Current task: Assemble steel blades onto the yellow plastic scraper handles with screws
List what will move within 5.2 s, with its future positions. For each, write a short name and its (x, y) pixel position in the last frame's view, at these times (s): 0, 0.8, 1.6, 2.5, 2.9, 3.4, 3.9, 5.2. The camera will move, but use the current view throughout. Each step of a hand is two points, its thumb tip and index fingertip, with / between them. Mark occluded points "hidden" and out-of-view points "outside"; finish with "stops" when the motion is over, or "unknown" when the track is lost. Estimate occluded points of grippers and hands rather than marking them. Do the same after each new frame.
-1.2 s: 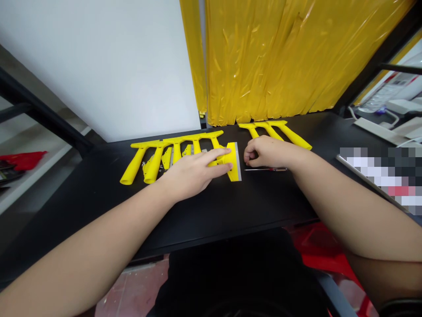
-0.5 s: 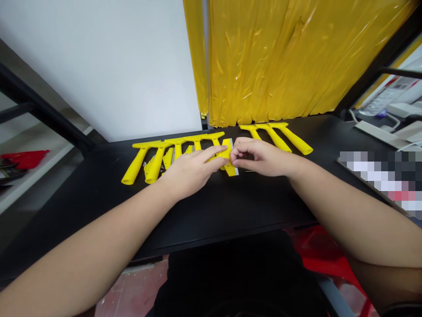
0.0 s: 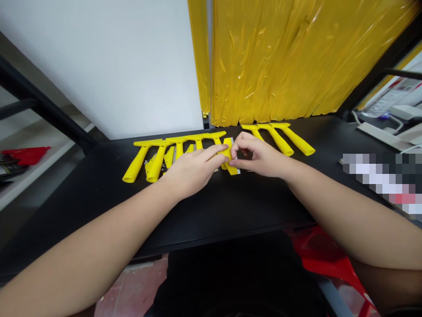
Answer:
yellow scraper with steel blade: (222, 157) (223, 156) (209, 167) (211, 169) (207, 170) (203, 163) (200, 159) (199, 155)
small screwdriver with red and clear handle: (272, 172) (272, 172) (272, 172) (272, 172) (272, 172) (260, 156) (245, 144) (240, 137)
left hand: (213, 163)/(225, 159) (212, 165)/(226, 164) (225, 156)/(213, 143) (228, 161)/(215, 148) (226, 159)/(213, 147) (217, 150)/(206, 139) (215, 147)/(200, 137) (214, 149)/(197, 140)
right hand: (229, 164)/(235, 161) (253, 158)/(252, 158) (239, 149)/(239, 146) (232, 157)/(243, 145) (257, 168)/(262, 163) (254, 159)/(261, 161) (240, 149)/(248, 147) (241, 142)/(246, 138)

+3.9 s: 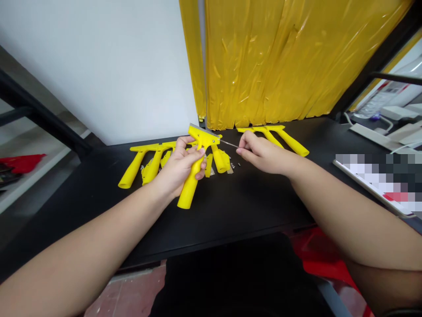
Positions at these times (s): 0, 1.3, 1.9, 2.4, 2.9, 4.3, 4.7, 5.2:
small screwdriver with red and clear handle: (241, 148) (235, 141) (237, 139) (238, 140) (237, 140) (243, 143) (237, 152) (240, 153)
right hand: (237, 153)/(244, 150) (237, 146)/(242, 141) (239, 138)/(244, 146) (240, 134)/(245, 147) (236, 139)/(242, 145) (246, 159)/(247, 154) (246, 164)/(244, 160) (247, 164)/(246, 161)

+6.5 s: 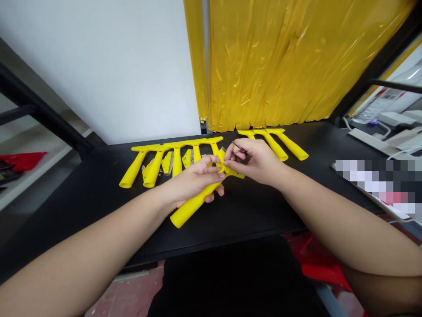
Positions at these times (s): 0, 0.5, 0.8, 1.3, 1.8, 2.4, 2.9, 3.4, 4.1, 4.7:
yellow scraper with steel blade: (208, 189) (210, 186) (205, 179) (201, 173) (202, 172) (196, 157) (194, 158) (193, 157) stops
small screwdriver with red and clear handle: (245, 151) (238, 143) (242, 141) (243, 143) (242, 140) (236, 149) (234, 145) (234, 143) (237, 148) (234, 149)
left hand: (231, 175)/(224, 164) (230, 176)/(227, 164) (224, 167)/(214, 156) (219, 159)/(207, 150) (218, 161)/(204, 151) (208, 155)/(200, 142) (203, 154)/(199, 140) stops
right hand: (225, 165)/(246, 161) (222, 165)/(242, 155) (241, 143)/(247, 140) (243, 151)/(247, 144) (241, 148)/(243, 145) (234, 138)/(239, 157) (231, 148)/(239, 149) (232, 149)/(241, 148) (233, 140)/(246, 158) (230, 149)/(246, 163)

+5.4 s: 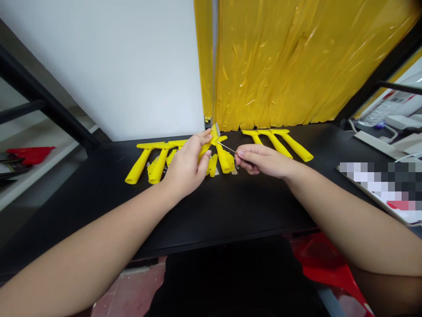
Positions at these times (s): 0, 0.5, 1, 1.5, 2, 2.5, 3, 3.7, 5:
yellow scraper with steel blade: (204, 151) (205, 151) (200, 149) (207, 166) (222, 198) (223, 203) (225, 204) (224, 202) (223, 158)
small screwdriver with red and clear handle: (237, 154) (238, 146) (229, 152) (225, 157) (221, 161) (220, 165) (219, 165) (219, 166) hidden
left hand: (208, 154)/(213, 141) (208, 155)/(212, 143) (213, 159)/(202, 139) (210, 167)/(212, 146) (223, 189)/(245, 176) (222, 193)/(253, 186) (220, 195)/(252, 186) (221, 195)/(253, 186) (213, 166)/(218, 152)
right hand: (234, 152)/(240, 165) (239, 148)/(238, 155) (233, 155)/(228, 153) (233, 157)/(231, 161) (230, 167)/(226, 165) (227, 166)/(224, 167) (227, 166)/(223, 168) (224, 170)/(223, 171) (236, 147)/(241, 153)

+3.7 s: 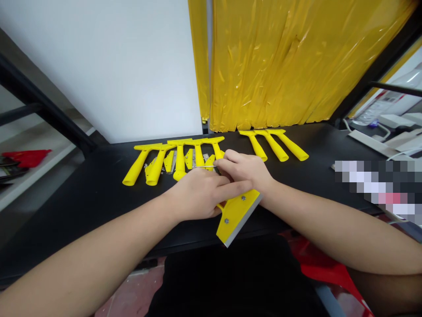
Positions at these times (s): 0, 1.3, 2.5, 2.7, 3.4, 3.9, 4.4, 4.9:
yellow scraper with steel blade: (222, 203) (220, 159) (222, 147) (223, 145) (233, 132) (237, 142) stops
small screwdriver with red and clear handle: (216, 166) hidden (226, 156) (229, 155) (238, 151) (237, 148) (234, 150) (236, 154)
left hand: (218, 195)/(249, 186) (210, 166)/(214, 153) (222, 170)/(224, 164) (227, 175)/(231, 162) (224, 176)/(227, 162) (223, 181)/(228, 180) (223, 185)/(228, 186) (222, 186)/(227, 187)
right hand: (221, 171)/(220, 171) (232, 147)/(237, 153) (221, 161)/(214, 152) (220, 162)/(216, 153) (233, 149)/(236, 134) (241, 151)/(236, 147) (235, 156)/(233, 154) (235, 158)/(234, 154)

